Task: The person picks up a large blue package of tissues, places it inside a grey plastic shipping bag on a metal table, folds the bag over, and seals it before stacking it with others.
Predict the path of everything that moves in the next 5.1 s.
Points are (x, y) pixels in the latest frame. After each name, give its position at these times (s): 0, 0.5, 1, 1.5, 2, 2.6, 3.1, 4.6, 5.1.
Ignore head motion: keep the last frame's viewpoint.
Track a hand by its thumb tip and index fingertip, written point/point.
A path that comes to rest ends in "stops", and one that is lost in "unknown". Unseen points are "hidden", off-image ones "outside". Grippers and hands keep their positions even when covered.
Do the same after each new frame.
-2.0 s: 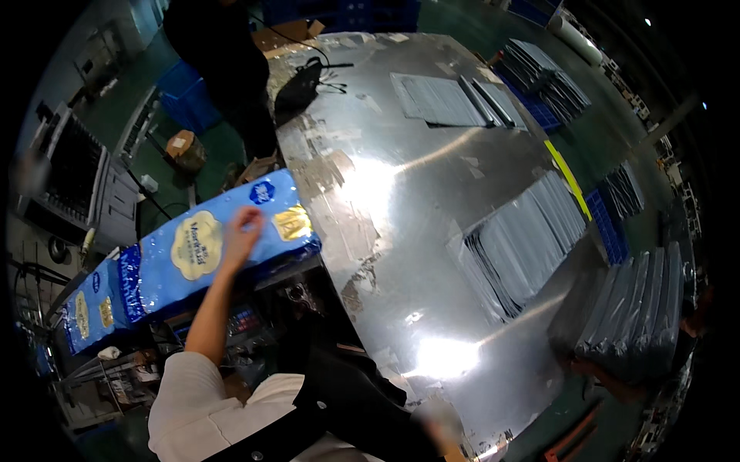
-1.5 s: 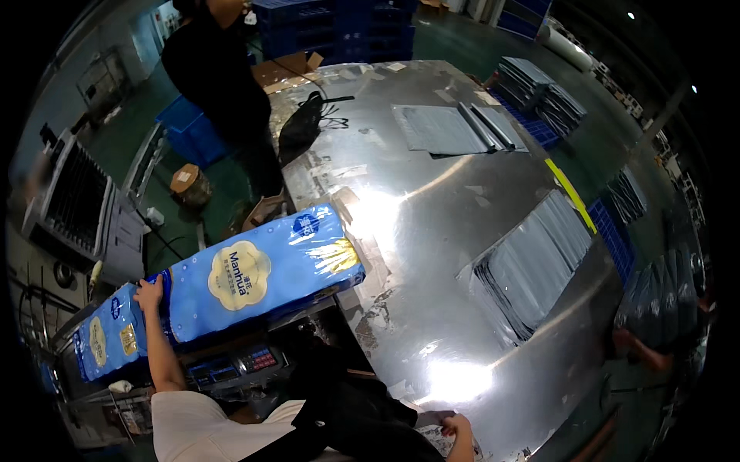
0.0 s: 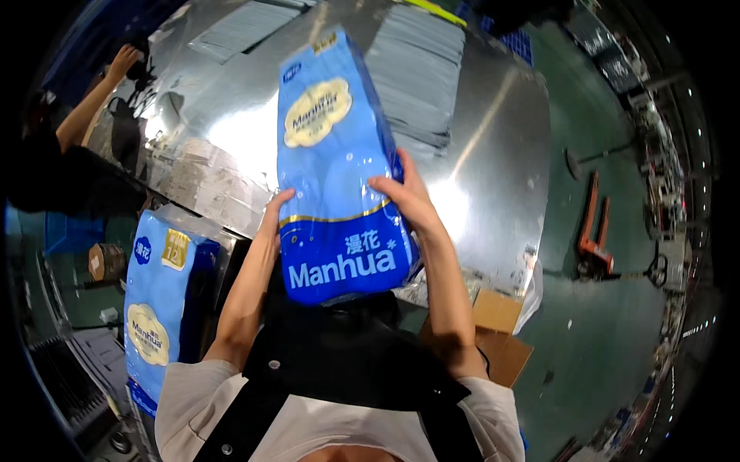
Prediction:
blue Manhua tissue pack: (335, 167) (384, 185) (381, 180) (388, 177) (386, 180) (386, 180) hidden hidden hidden
grey plastic shipping bag: hidden hidden hidden (406, 61) (413, 68) (393, 121) (394, 138) (367, 206) (367, 212)
left hand: (295, 188)/(311, 182) (336, 203)/(331, 195) (345, 133)/(344, 131) (382, 90)/(382, 89) (378, 90)/(377, 88) (325, 197)/(323, 195) (366, 250)/(361, 255) (296, 251)/(303, 254) (286, 259)/(293, 259)
right hand: (376, 182)/(398, 155) (411, 181)/(425, 186) (418, 82)/(420, 89) (421, 85)/(422, 92) (451, 108)/(456, 100) (415, 228)/(417, 226) (377, 261)/(378, 260) (299, 250)/(299, 245) (458, 349)/(461, 344)

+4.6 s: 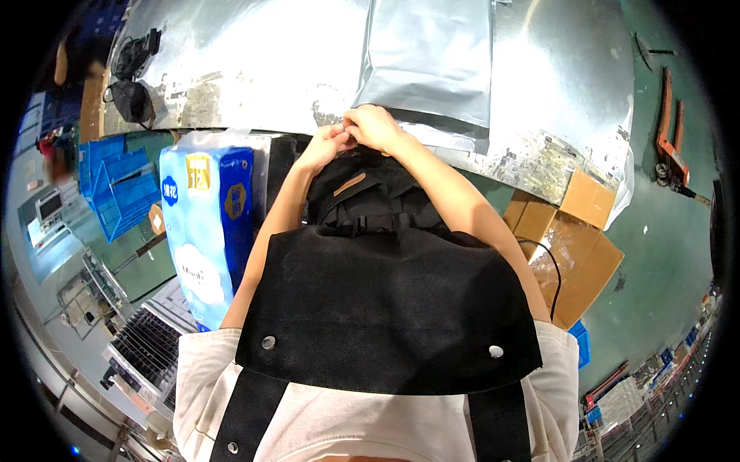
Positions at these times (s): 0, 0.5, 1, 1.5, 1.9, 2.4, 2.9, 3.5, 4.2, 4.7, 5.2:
grey plastic shipping bag: (428, 64) (429, 71) (419, 58) (410, 23) (415, 1) outside (595, 25) stops
left hand: (349, 132)/(358, 134) (338, 145)/(348, 143) (347, 103)/(372, 98) (356, 54)/(361, 47) (370, 15)/(383, 25) (533, 1)/outside (591, 89)/(586, 91) (578, 120)/(563, 108) (602, 164)/(565, 94) (604, 221)/(603, 180) (384, 108)/(388, 72)
right hand: (351, 131)/(350, 125) (553, 241)/(555, 234) (484, 121)/(466, 111) (486, 69)/(483, 67) (482, 42)/(483, 44) (618, 72)/(600, 45) (631, 53)/(614, 37) (574, 30)/(563, 18) (595, 49)/(573, 33) unknown

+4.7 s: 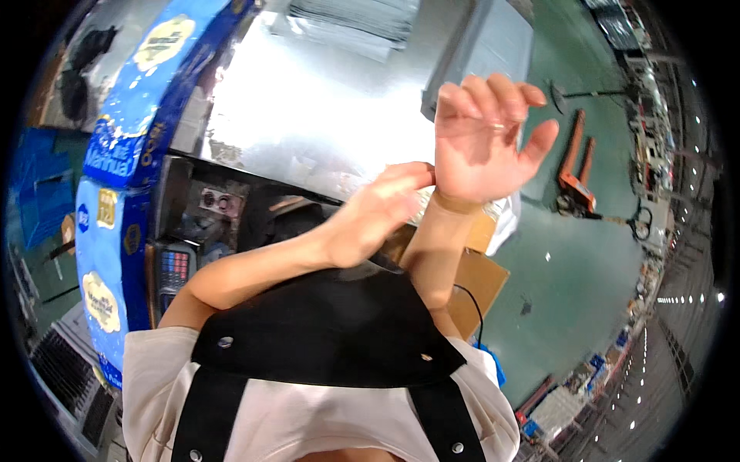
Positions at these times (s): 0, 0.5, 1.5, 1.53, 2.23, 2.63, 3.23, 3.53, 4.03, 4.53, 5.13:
blue Manhua tissue pack: (160, 75) (160, 75) (245, 35) (258, 34) (362, 54) (341, 60) (331, 44) (331, 44) hidden hidden hidden
grey plastic shipping bag: hidden hidden hidden hidden outside outside outside outside (377, 19) (339, 3) (290, 50)
left hand: (411, 198)/(432, 177) (252, 132)/(265, 103) (191, 68)/(200, 64) (201, 71)/(210, 65) (316, 8)/outside outside outside (292, 7)/(287, 9) (252, 161)/(248, 164) (248, 150)/(241, 165) (177, 150)/(242, 208)
right hand: (557, 127)/(544, 103) (342, 68)/(311, 70) (269, 47)/(294, 47) (279, 57)/(304, 53) outside outside outside (382, 27)/(381, 29) (321, 192)/(318, 184) (346, 164)/(351, 173) (307, 155)/(313, 145)

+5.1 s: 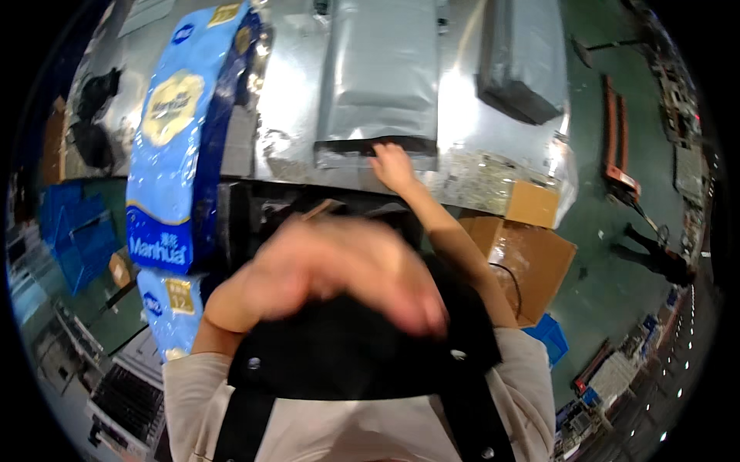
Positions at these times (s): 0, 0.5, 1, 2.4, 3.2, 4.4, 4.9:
grey plastic shipping bag: (382, 75) (355, 73) (373, 93) (370, 114) (375, 42) (552, 31) (546, 30)
left hand: (312, 249)/(397, 287) (199, 339)/outside (335, 254)/(364, 274) (302, 134)/(321, 125) (305, 95)/(308, 90) (514, 33)/(506, 45) (259, 110)/(249, 102)
right hand: (374, 161)/(377, 149) (366, 163)/(366, 157) (499, 276)/(501, 264) (431, 138)/(407, 129) (421, 99)/(419, 94) (564, 97)/(556, 87) (527, 138)/(517, 140)

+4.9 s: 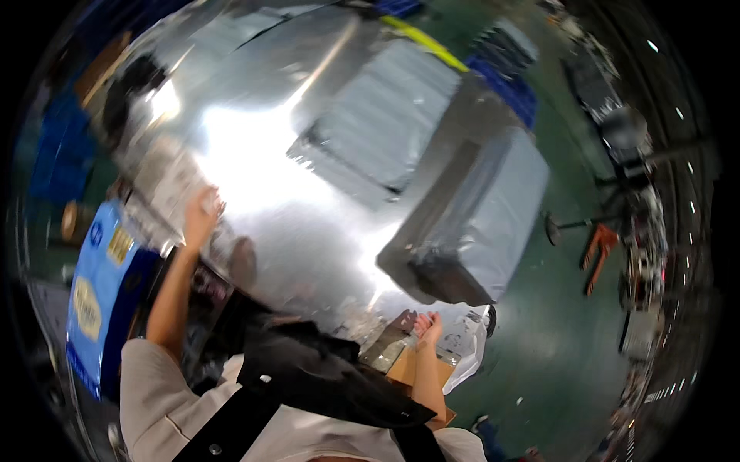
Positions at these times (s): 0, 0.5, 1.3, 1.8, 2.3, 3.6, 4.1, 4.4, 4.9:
blue Manhua tissue pack: (106, 298) (127, 300) (168, 173) (192, 147) (234, 195) (329, 215) (308, 223) (317, 212) (317, 212)
left hand: (220, 206)/(217, 194) (75, 365)/(77, 377) (98, 233)/(94, 230) (127, 200)/(126, 209) (167, 211)/(184, 212) (329, 139)/(334, 135) (356, 109)/(356, 107) (336, 114)/(342, 113) (311, 135)/(310, 135)
right hand: (438, 311)/(430, 310) (289, 256)/(289, 258) (280, 274)/(281, 274) (292, 278)/(292, 279) (243, 253)/(273, 226) (390, 132)/(396, 129) (369, 132)/(372, 136) (395, 145)/(410, 136) (386, 184)/(385, 187)

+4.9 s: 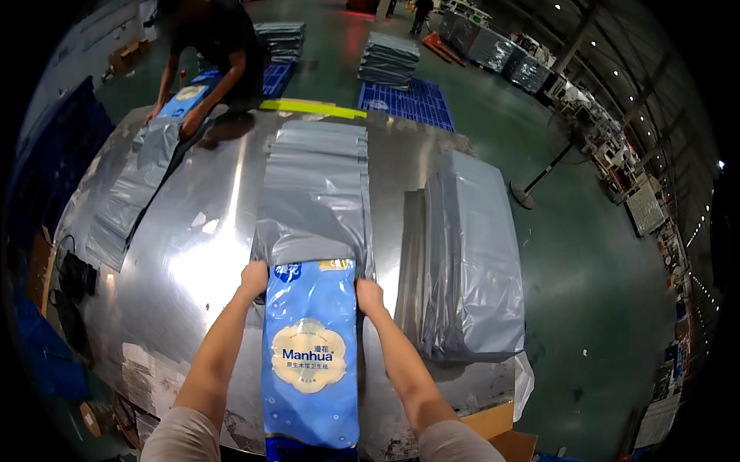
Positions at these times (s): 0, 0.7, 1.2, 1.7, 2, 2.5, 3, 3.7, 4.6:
grey plastic shipping bag: (314, 208) (316, 307) (320, 323) (316, 329) (314, 364) (314, 376) (313, 363) (310, 346) (497, 274)
left hand: (262, 278)/(260, 278) (316, 427)/(313, 428) (278, 433)/(273, 440) (266, 429)/(270, 437) (267, 419)/(263, 417) (247, 431)/(248, 436) (258, 421)/(268, 416) (268, 360)/(265, 352) (473, 286)/(445, 275)
right hand: (358, 289)/(358, 290) (345, 420)/(348, 414) (318, 428)/(329, 426) (316, 437)/(317, 428) (314, 436)/(315, 433) outside (372, 422)/(359, 420) (361, 368)/(361, 361) (548, 303)/(531, 295)

